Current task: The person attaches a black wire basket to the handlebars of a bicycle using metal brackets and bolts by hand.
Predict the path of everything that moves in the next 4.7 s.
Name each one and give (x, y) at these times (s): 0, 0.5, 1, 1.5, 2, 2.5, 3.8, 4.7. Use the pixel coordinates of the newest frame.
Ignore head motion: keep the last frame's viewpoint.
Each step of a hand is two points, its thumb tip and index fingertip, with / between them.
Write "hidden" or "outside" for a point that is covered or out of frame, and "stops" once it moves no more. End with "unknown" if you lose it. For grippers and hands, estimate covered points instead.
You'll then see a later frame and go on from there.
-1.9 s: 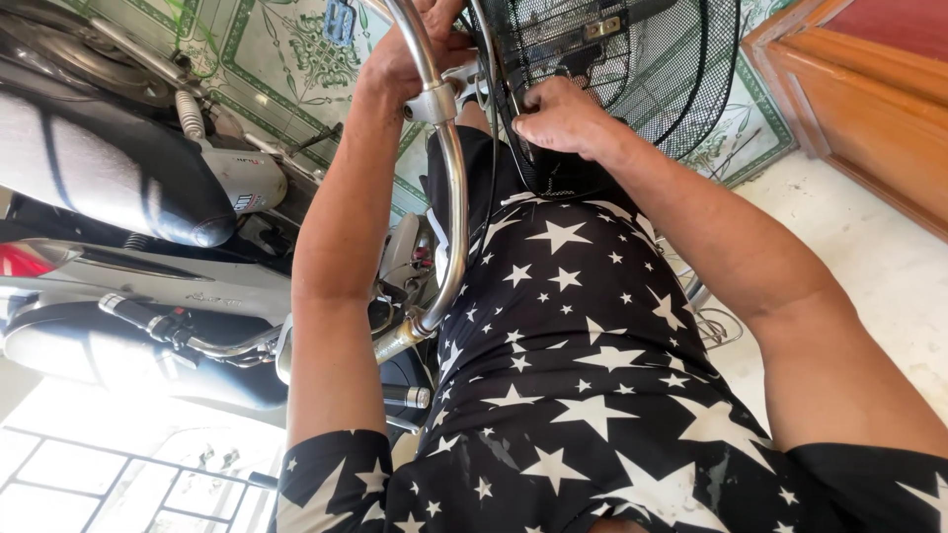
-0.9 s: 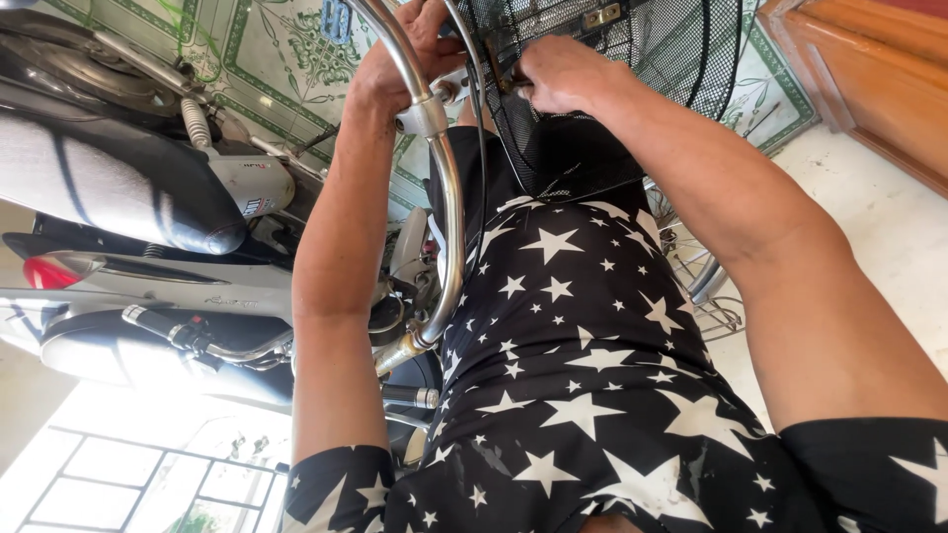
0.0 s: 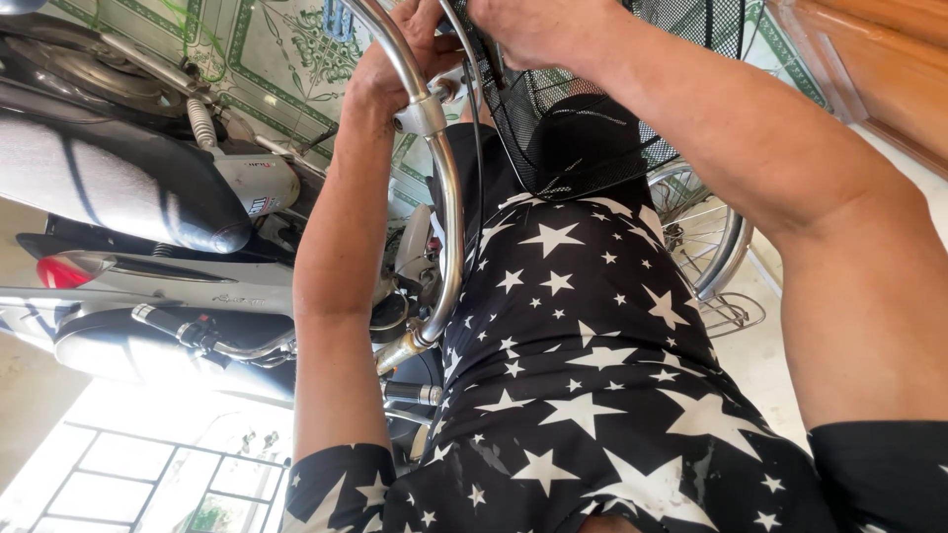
small steel wrench: (514, 78) (511, 81) (529, 96) (523, 27) (508, 26) (522, 14) (523, 48) (506, 42)
black wire mesh basket: (619, 71) (619, 57) (612, 72) (604, 72) (595, 74) (612, 58) (618, 39) (566, 75)
chrome bicycle handlebar: (422, 116) (422, 116) (422, 116) (422, 116) (422, 116) (426, 122) (429, 140) (407, 147)
left hand: outside/(468, 4) (448, 7)/outside (441, 3)/outside (432, 3)/(458, 5) outside/(444, 1) outside (455, 21)/(473, 30) (416, 36)/(424, 27)
right hand: (519, 44)/(512, 25) (528, 111)/(529, 104) (541, 120)/(545, 112) (510, 60)/(507, 43) (498, 61)/(496, 32) (494, 41)/(491, 23) (501, 72)/(499, 50) (493, 68)/(491, 58)

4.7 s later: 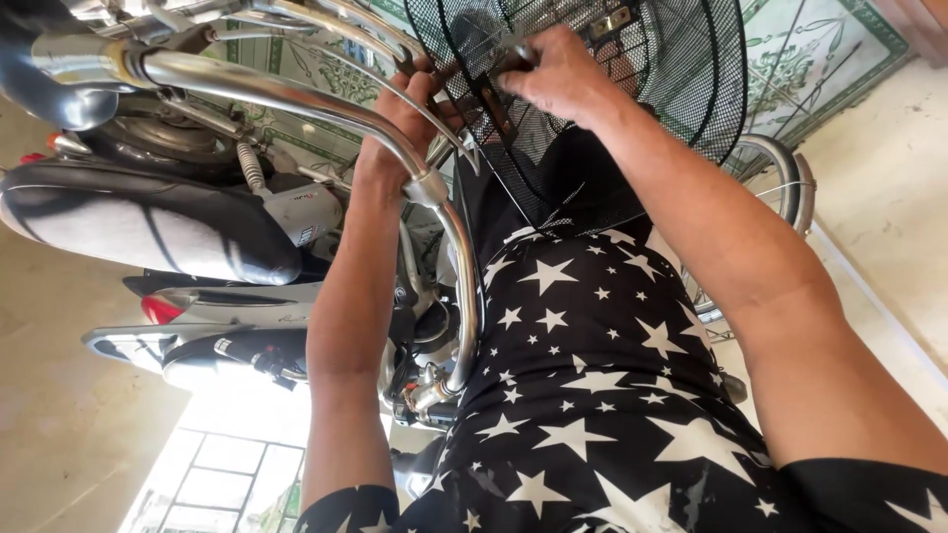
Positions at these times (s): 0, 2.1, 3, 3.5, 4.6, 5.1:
small steel wrench: (517, 56) hidden (515, 67) (510, 79) (517, 52) hidden
black wire mesh basket: (584, 81) (577, 75) (580, 72) (575, 76) (594, 62) (612, 71)
left hand: (424, 71)/(433, 56) (424, 48)/(446, 57) (426, 60)/(445, 69) (423, 68)/(436, 77) (423, 41)/(447, 55) (429, 39)/(452, 47)

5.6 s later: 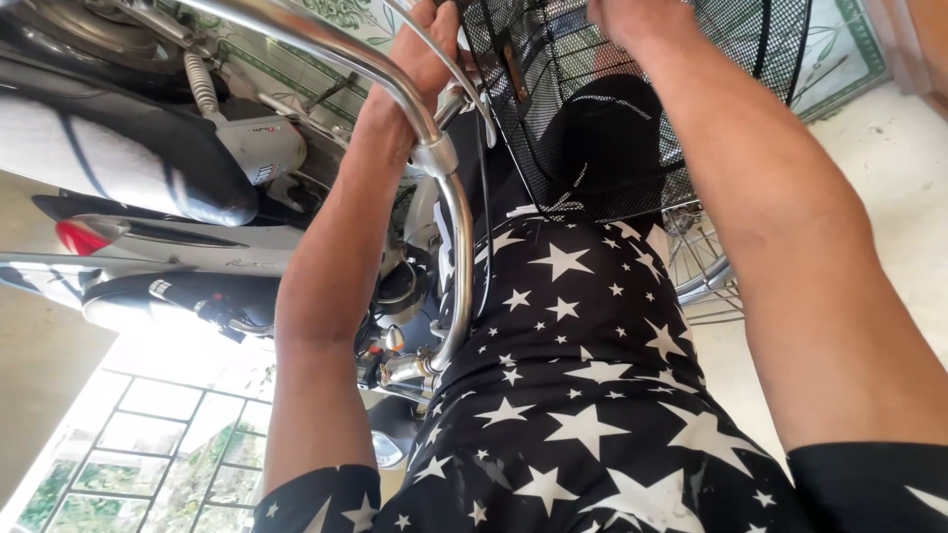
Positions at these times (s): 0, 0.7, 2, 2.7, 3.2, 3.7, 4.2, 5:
left hand: (452, 1)/(472, 5) (457, 3)/(477, 16) outside/(482, 21) outside/(479, 10) stops
right hand: (601, 22)/(604, 13) (536, 43)/(537, 27) (517, 48)/(521, 40) (526, 46)/(521, 37) (518, 45)/(519, 47) (518, 37)/(525, 53) (516, 37)/(515, 43) (514, 34)/(521, 64)

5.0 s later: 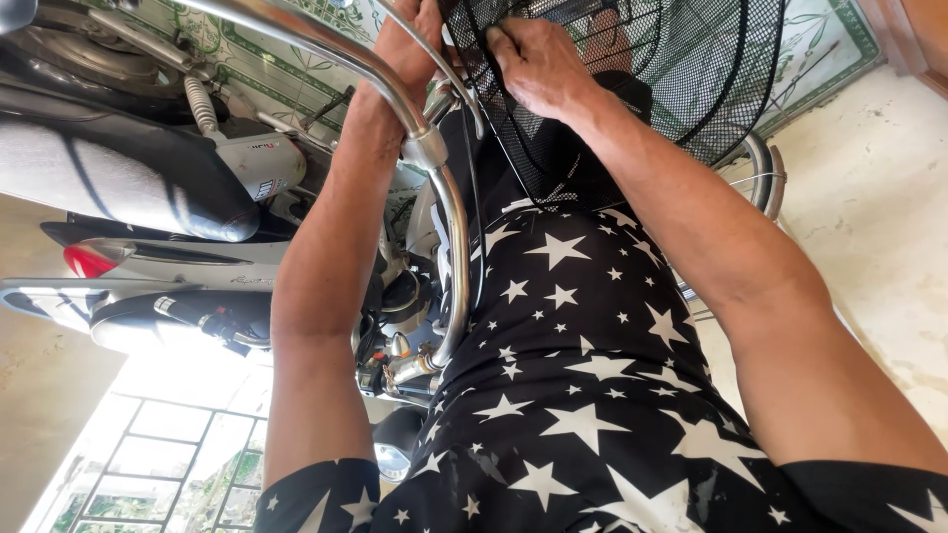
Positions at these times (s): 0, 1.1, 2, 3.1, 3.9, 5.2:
black wire mesh basket: (619, 62) (624, 52) outside outside outside outside
left hand: outside/(456, 6) outside/(461, 8) outside outside (477, 25)/(487, 31) (496, 2)/outside
right hand: (494, 34)/(502, 65) (499, 35)/(506, 57) (511, 39)/(521, 40) (517, 54)/(516, 49) (517, 52)/(527, 55) (520, 28)/(525, 27)

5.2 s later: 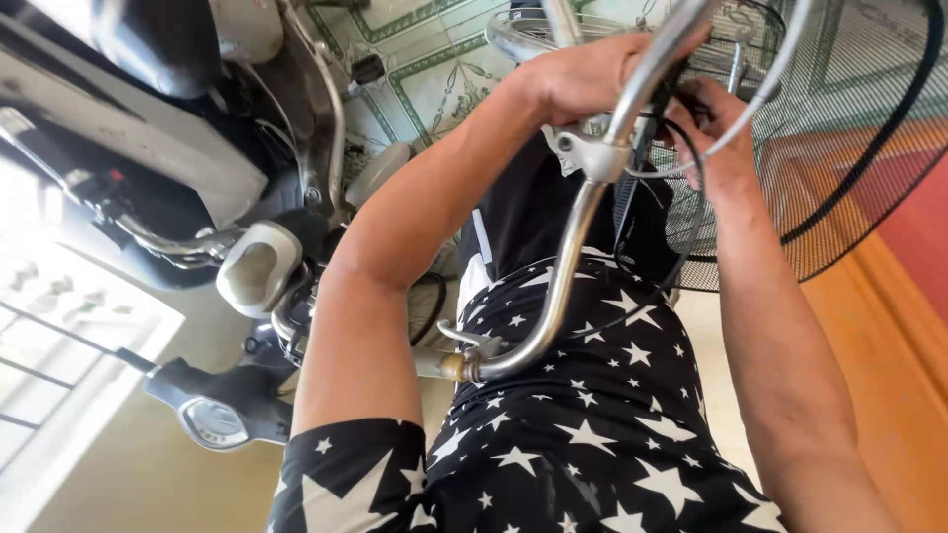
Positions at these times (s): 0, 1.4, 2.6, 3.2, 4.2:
small steel wrench: (736, 67) (743, 84) (662, 95) (673, 101) (677, 135)
black wire mesh basket: (807, 111) (751, 164) (722, 170) (728, 174) (742, 178)
chrome bicycle handlebar: (601, 160) (605, 169) (654, 173) stops
left hand: (680, 76)/(685, 58) (659, 97)/(628, 56) (645, 60)/(640, 84) (649, 67)/(647, 77) (663, 69)/(660, 73)
right hand: (667, 105)/(664, 104) (715, 109)/(753, 85) (652, 138)/(661, 112) (654, 147)/(667, 99) (669, 173)/(681, 135)

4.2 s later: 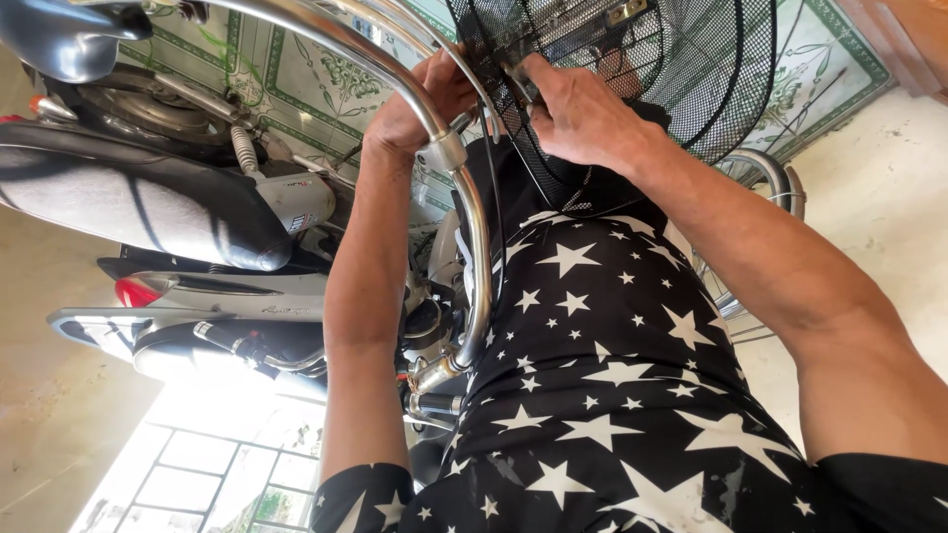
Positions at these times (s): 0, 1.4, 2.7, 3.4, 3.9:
small steel wrench: (523, 81) (499, 26) (511, 88) (517, 50) (521, 21)
left hand: (444, 57)/(483, 46) (446, 52)/(482, 47) (446, 41)/(484, 21) (449, 47)/(485, 30) (444, 41)/(484, 30)
right hand: (543, 114)/(529, 78) (478, 46)/(499, 52) (520, 105)/(515, 84) (470, 18)/(481, 31) (519, 37)/(523, 28)

